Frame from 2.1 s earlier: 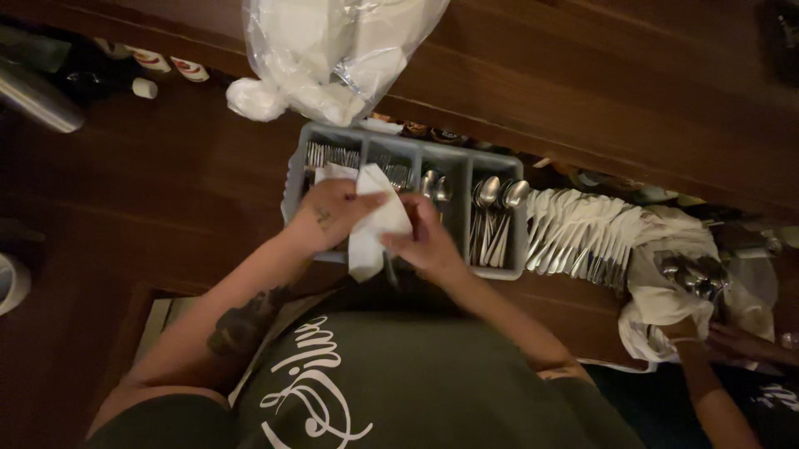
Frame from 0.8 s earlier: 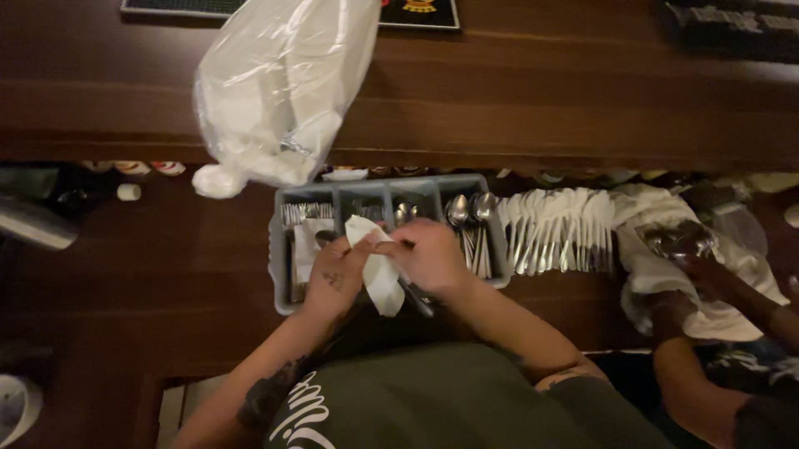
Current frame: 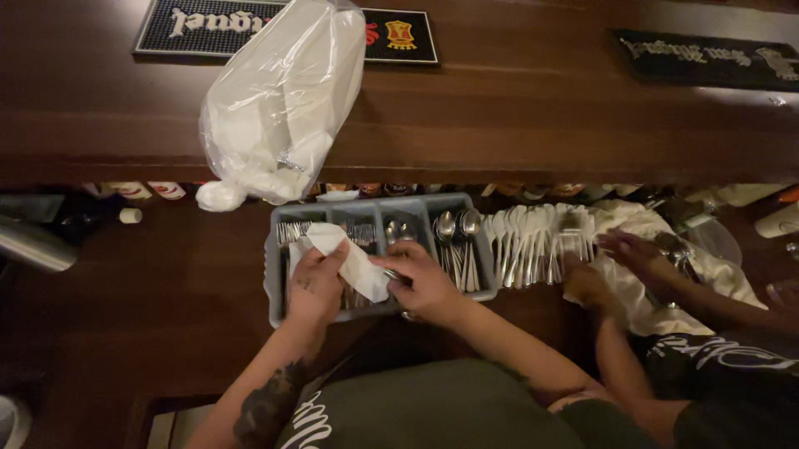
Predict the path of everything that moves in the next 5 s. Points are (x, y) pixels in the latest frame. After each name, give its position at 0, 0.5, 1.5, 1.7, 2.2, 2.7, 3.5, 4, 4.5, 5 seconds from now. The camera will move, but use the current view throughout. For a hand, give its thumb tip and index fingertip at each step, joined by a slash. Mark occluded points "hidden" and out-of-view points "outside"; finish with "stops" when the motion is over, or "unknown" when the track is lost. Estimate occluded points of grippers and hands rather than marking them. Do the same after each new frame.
cutlery set wrapped in white napkin: (360, 268) (354, 257) (372, 261) (373, 265) (381, 263) (389, 266) (389, 260) (388, 265) (399, 262) (400, 258)
left hand: (341, 245)/(347, 233) (340, 233)/(348, 230) (370, 245)/(379, 240) (374, 256)/(382, 250) (382, 253)/(387, 252) (388, 263)/(393, 261) (389, 263)/(394, 266) (391, 266)/(399, 271) (402, 265)/(412, 276) (404, 264)/(411, 267)
right hand: (391, 288)/(377, 261) (391, 277)/(399, 300) (402, 288)/(408, 300) (412, 287)/(419, 313) (409, 292)/(408, 307) (416, 298)/(406, 305) (409, 308)/(412, 314) (415, 301)/(414, 314) (420, 301)/(419, 302) (426, 289)/(425, 302)

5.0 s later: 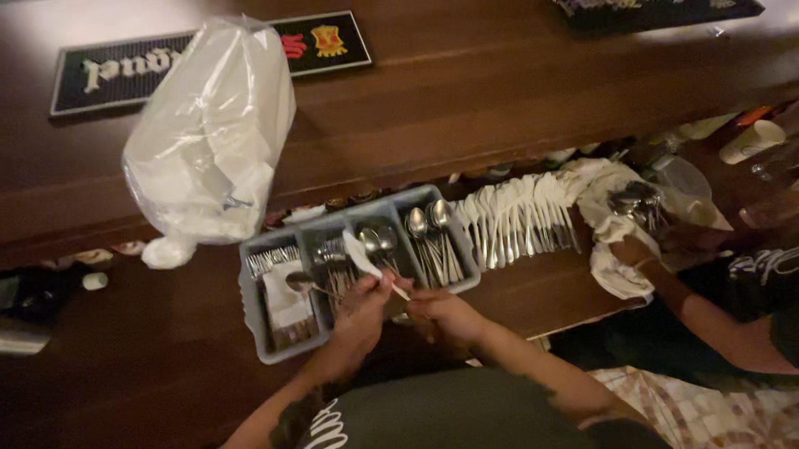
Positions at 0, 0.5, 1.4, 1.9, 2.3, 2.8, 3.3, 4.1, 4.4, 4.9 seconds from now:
cutlery set wrapped in white napkin: (381, 274) (378, 282) (503, 228) hidden hidden hidden hidden hidden hidden hidden
metal spoon: hidden hidden hidden hidden hidden hidden hidden (446, 243) (445, 243) (355, 273)
metal fork: hidden hidden hidden hidden hidden hidden hidden hidden (334, 258) (353, 274)
left hand: (387, 280)/(395, 280) (392, 288)/(399, 289) (394, 310)/(392, 302) (391, 314)/(390, 307) (353, 329)/(356, 323) (257, 379)/(253, 372) (253, 355)/(250, 348) (346, 264)/(338, 256) (326, 226)/(326, 225) (323, 243)/(321, 234)
right hand: (414, 303)/(415, 316) (410, 305)/(411, 303) (500, 256)/(507, 255) (466, 258)/(471, 252) (466, 266)/(481, 254) (385, 276)/(390, 269) (389, 271)/(396, 266) (443, 265)/(444, 259) (439, 267)/(442, 255) (372, 286)/(360, 274)

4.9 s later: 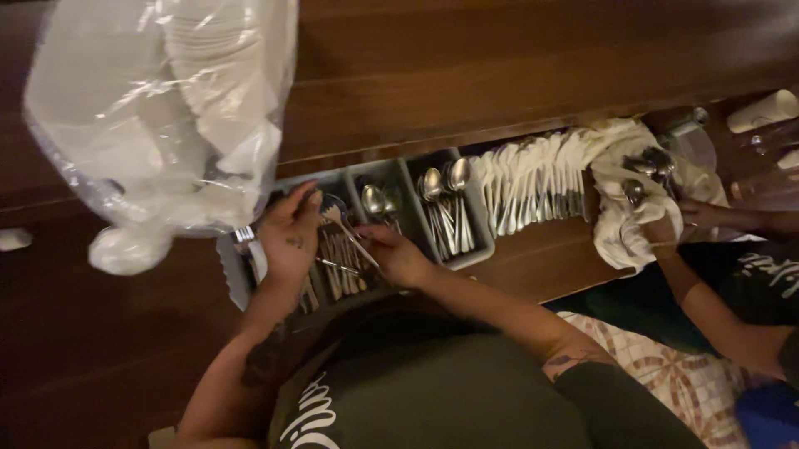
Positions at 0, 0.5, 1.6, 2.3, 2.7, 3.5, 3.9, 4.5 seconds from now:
metal spoon: (350, 231) (322, 239) (340, 213) (334, 223) (326, 236) (335, 227) (331, 227) (323, 239)
metal fork: (350, 234) (316, 237) (339, 212) (333, 222) (325, 234) (332, 225) (329, 225) (320, 237)
white paper napkin: (280, 265) (280, 265) (262, 263) (264, 265) (264, 261) (262, 258) (260, 256) (249, 260)
left hand: (316, 199)/(313, 186) (287, 221)/(281, 208) (261, 270)/(260, 264) (265, 267)/(257, 268) (289, 279)/(258, 252) (257, 265)/(232, 257) (257, 264)/(233, 258) (290, 290)/(252, 258)
right hand: (369, 247)/(355, 233) (345, 253)/(331, 241) (338, 250)/(349, 241) (341, 259)/(348, 251) (335, 264)/(347, 255) (338, 260)/(346, 252) (339, 264)/(349, 254) (334, 269)/(342, 257)

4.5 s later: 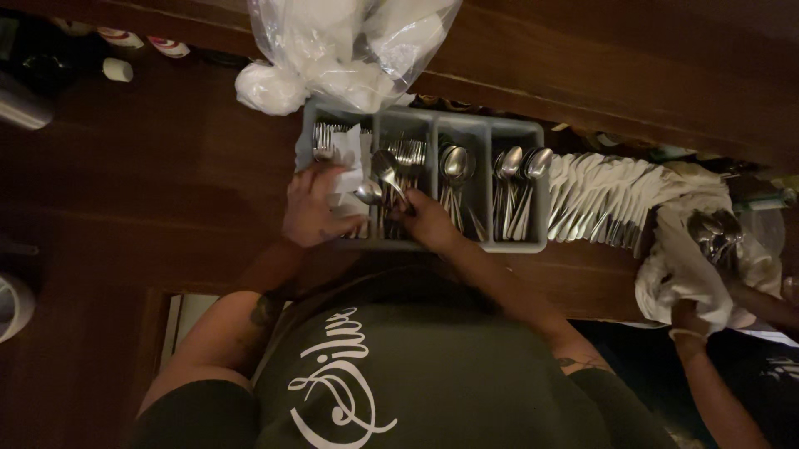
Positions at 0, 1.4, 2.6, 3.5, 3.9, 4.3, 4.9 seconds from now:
metal spoon: (395, 186) (449, 159) (435, 175) (435, 178) (428, 179) (429, 182) (443, 183)
metal fork: (393, 183) (449, 159) (434, 175) (432, 178) (426, 179) (427, 182) (441, 183)
white paper napkin: (346, 168) (414, 210) (246, 125) (391, 218) (393, 208) (394, 212) (270, 167)
left hand: (358, 216)/(341, 171) (390, 254)/(391, 208) (296, 176)/(305, 162) (382, 227)/(389, 202) (395, 221)/(395, 175) (391, 213)/(389, 175) (265, 174)/(260, 155)
right hand: (393, 217)/(405, 210) (414, 205)/(411, 187) (408, 218)/(405, 212) (412, 213)/(405, 200) (405, 222)/(401, 205) (403, 218)/(399, 206) (418, 213)/(414, 203)

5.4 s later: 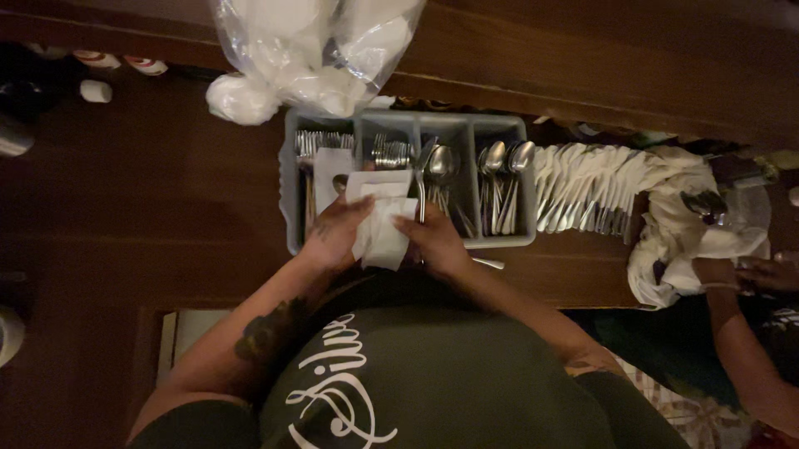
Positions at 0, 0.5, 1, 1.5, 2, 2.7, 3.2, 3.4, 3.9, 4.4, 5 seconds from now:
metal spoon: (422, 187) (441, 178) (374, 213) (379, 217) (387, 217) (417, 192) (425, 192) (422, 190) (378, 216) (378, 218) (392, 235)
metal fork: (421, 187) (440, 178) (374, 213) (376, 215) (385, 213) (415, 190) (423, 192) (420, 189) (374, 214) (375, 215) (391, 232)
white paper napkin: (381, 215) (355, 207) (302, 192) (330, 201) (343, 201) (369, 216) (381, 226) (382, 225) (335, 191) (340, 195) (357, 211)
left hand: (368, 200)/(375, 175) (326, 221)/(336, 197) (295, 197)/(300, 179) (317, 182)/(348, 179) (335, 196)/(356, 163) (365, 217)/(385, 173) (377, 224)/(394, 178) (375, 221)/(384, 178) (320, 175)/(340, 165) (326, 186)/(347, 189) (376, 198)/(385, 168)
right hand: (394, 221)/(391, 218) (412, 208)/(415, 209) (395, 235)/(376, 216) (401, 241)/(382, 221) (405, 239)/(388, 223) (398, 227)/(409, 208) (406, 219)/(414, 224) (407, 213)/(413, 218) (395, 235)/(395, 249) (397, 239)/(377, 233) (397, 217)/(414, 195)

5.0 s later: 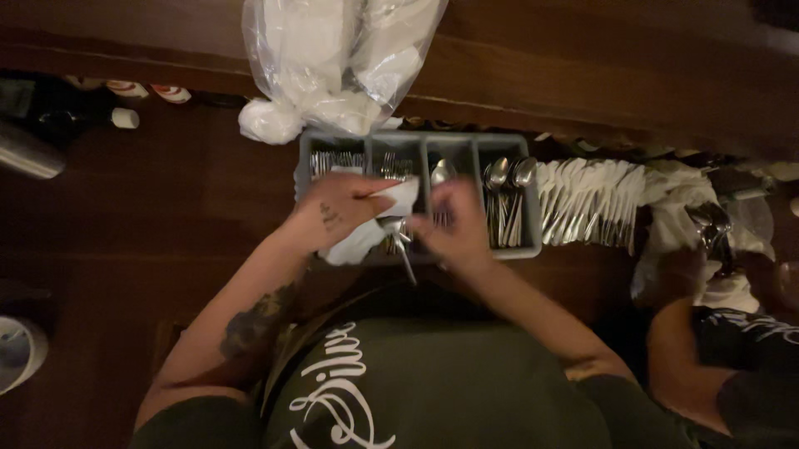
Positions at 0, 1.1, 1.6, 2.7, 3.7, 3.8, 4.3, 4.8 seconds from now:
metal fork: (399, 241) (405, 236) (409, 228) (409, 256) (400, 230) (399, 228) (398, 232) (405, 231)
white paper napkin: (368, 221) (384, 229) (389, 228) (399, 228) (373, 196) (371, 196) (373, 197) (378, 195)
left hand: (386, 208)/(395, 180) (394, 207)/(400, 141) (377, 183)/(405, 177) (397, 207)/(380, 226) (370, 180)/(377, 180) stops
right hand: (406, 226)/(422, 206) (413, 216)/(414, 192) (411, 196)/(420, 187) (408, 219)/(409, 217) (401, 262)/(390, 236) (402, 258)/(393, 231) (393, 259)/(390, 230) (389, 269)/(391, 243)

